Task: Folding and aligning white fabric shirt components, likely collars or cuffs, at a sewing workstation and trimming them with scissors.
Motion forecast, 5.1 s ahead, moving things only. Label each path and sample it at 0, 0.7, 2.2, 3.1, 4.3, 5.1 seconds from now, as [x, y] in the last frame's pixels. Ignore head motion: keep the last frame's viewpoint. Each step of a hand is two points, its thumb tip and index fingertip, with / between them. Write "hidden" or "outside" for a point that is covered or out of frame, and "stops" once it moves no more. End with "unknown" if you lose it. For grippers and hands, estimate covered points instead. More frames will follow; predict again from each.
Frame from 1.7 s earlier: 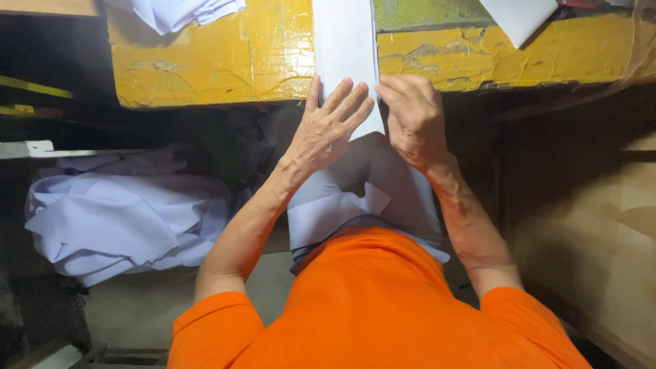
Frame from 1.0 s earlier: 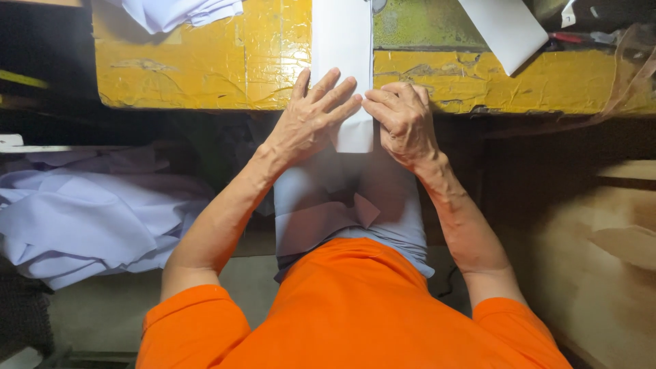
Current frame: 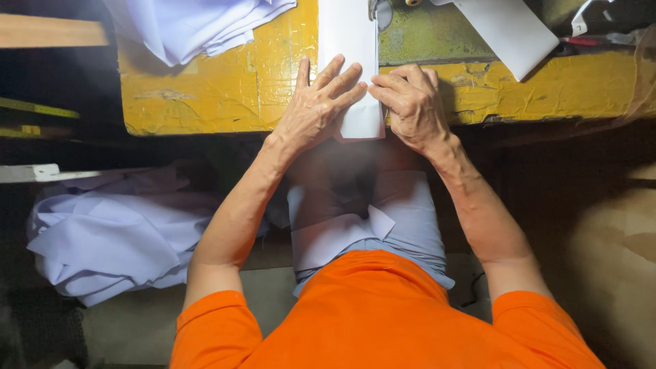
white collar piece with interfacing: [348, 53] [351, 62] [354, 71] [350, 59] [352, 34] [348, 34]
left hand: [341, 100]/[365, 85] [351, 115]/[368, 95] [356, 113]/[372, 104] [359, 121]/[371, 98] [351, 92]/[367, 54] [360, 88]/[369, 78]
right hand: [387, 93]/[369, 88] [414, 99]/[393, 92] [390, 133]/[386, 140] [388, 133]/[378, 128] [387, 105]/[378, 97] [386, 109]/[372, 98]

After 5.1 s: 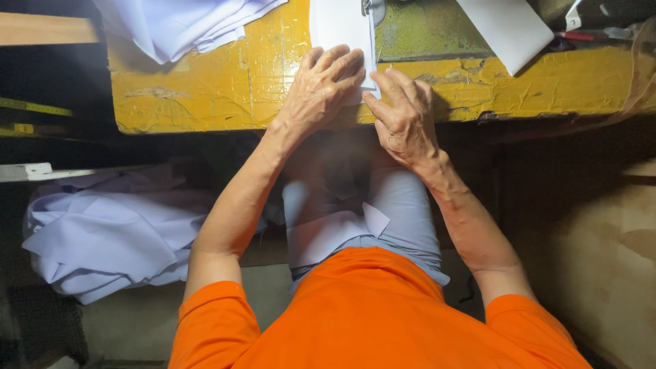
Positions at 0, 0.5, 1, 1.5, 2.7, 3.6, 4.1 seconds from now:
white collar piece with interfacing: [340, 31] [340, 24] [338, 13] [339, 2] [341, 3] [338, 2] outside
left hand: [353, 85]/[362, 75] [353, 75]/[361, 64] [359, 63]/[360, 51] [355, 50]/[359, 38] [349, 40]/[349, 44] [354, 53]/[360, 45] [355, 47]/[360, 39]
right hand: [379, 107]/[365, 96] [379, 109]/[365, 95] [379, 101]/[362, 80] [383, 90]/[365, 66] [383, 90]/[369, 59] [380, 86]/[365, 59] [384, 75]/[369, 59]

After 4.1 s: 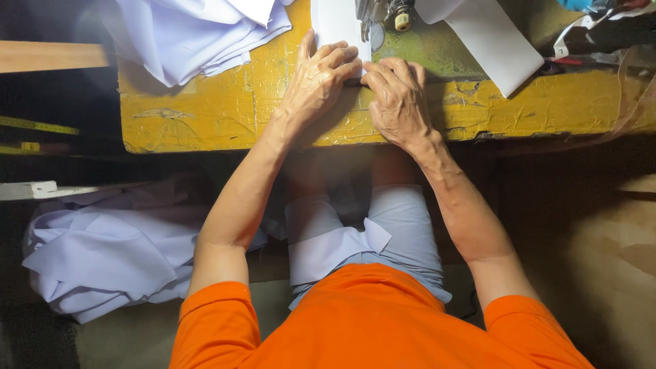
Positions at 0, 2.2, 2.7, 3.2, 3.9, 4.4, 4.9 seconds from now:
white collar piece with interfacing: [336, 23] [217, 45] [203, 82] [189, 116] [190, 132] [242, 127] [275, 135]
scissors with yellow-wrapped handles: hidden hidden hidden hidden [339, 128] [450, 122] [471, 131]
left hand: [355, 72]/[359, 64] [213, 51]/[210, 69] [191, 91]/[191, 100] [161, 130]/[153, 116] [155, 154]/[146, 135] [221, 140]/[220, 131] [260, 143]/[260, 122]

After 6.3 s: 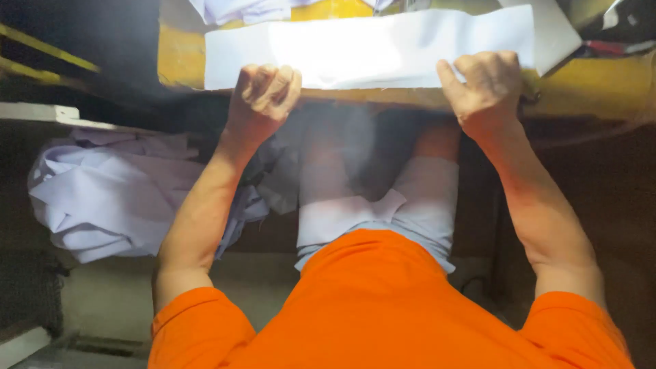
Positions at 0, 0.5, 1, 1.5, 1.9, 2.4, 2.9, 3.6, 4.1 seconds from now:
white collar piece with interfacing: [369, 51] [353, 77] [354, 76] [356, 74] [340, 99] [322, 80] [319, 79] [332, 83] [332, 80]
scissors with yellow-wrapped handles: [508, 84] [508, 84] [508, 84] [508, 84] [508, 84] [508, 84] [508, 84] [508, 84] [492, 73]
left hand: [283, 74]/[295, 76] [287, 93]/[297, 93] [281, 92]/[295, 92] [280, 87]/[289, 88] [252, 68]/[265, 73] [368, 69]/[382, 58] [378, 66]/[376, 68] [362, 63]/[353, 63] [365, 63]/[353, 59]
right hand: [456, 71]/[439, 64] [435, 86]/[422, 86] [440, 85]/[425, 85] [445, 84]/[433, 84] [441, 80]/[441, 81] [425, 74]/[427, 84] [398, 73]/[401, 77] [428, 85]/[428, 86] [475, 83]/[488, 72]

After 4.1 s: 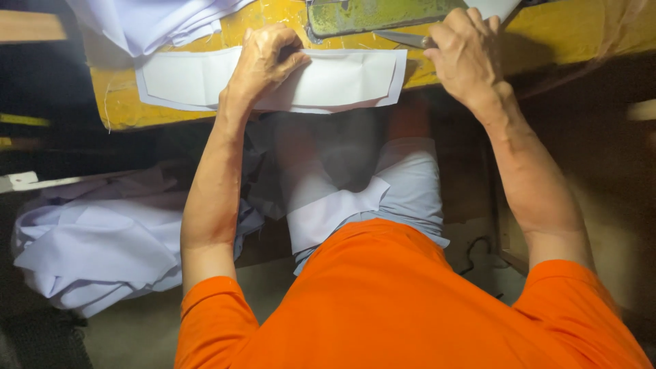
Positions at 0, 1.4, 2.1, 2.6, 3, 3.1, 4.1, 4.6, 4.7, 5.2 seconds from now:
white collar piece with interfacing: [277, 82] [301, 109] [421, 203] [477, 220] [521, 234] [532, 237] [441, 218] [459, 207] [460, 198] [488, 169]
plain white fabric strip: [334, 210] [334, 210] [334, 210] [334, 210] [311, 218] [311, 216] [404, 170] [432, 143] [430, 141] [447, 123]
scissors with yellow-wrapped handles: [430, 43] [544, 30] stops
bunched white shirt fabric: [159, 23] outside [197, 10] hidden hidden hidden outside outside outside [143, 42]
left hand: [307, 57]/[293, 55] outside [246, 52]/[237, 39] [309, 157]/[311, 150] [376, 207]/[359, 199] [367, 195]/[365, 196] outside unknown
right hand: [425, 52]/[434, 37] [400, 117]/[392, 112] [471, 164]/[449, 159] unknown

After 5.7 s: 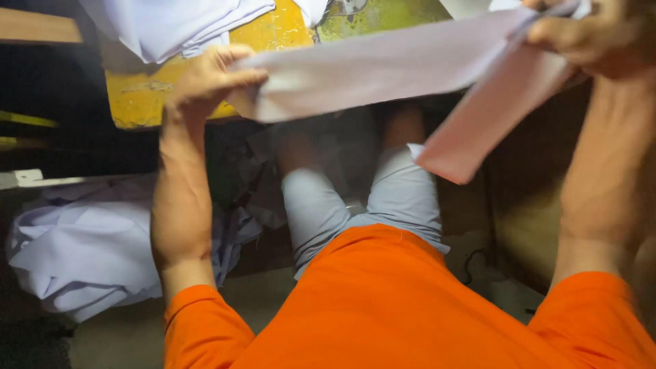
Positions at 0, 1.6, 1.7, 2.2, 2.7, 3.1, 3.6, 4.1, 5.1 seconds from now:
white collar piece with interfacing: [492, 113] [417, 118] [426, 103] [392, 128] [411, 101] [373, 156] [340, 145] [288, 75] [285, 83]
plain white fabric strip: [379, 70] [312, 74] [311, 76] [292, 84] [287, 84] [287, 84] [287, 84] [290, 108] [287, 110]
left hand: [268, 79]/[272, 76] [202, 37]/[192, 17] [208, 50]/[196, 70] [183, 66]/[181, 70] [388, 134]/[383, 85] [357, 161]/[356, 170] [255, 194]/[248, 192] [165, 65]/[163, 58] [171, 81]/[167, 86]
right hand: [525, 33]/[528, 22] [420, 91]/[413, 78] [426, 62]/[425, 48] [400, 111]/[400, 109] [402, 89]/[402, 82] [400, 106]/[379, 94] [414, 76]/[427, 66] [408, 49]/[423, 45] [412, 58]/[424, 66]

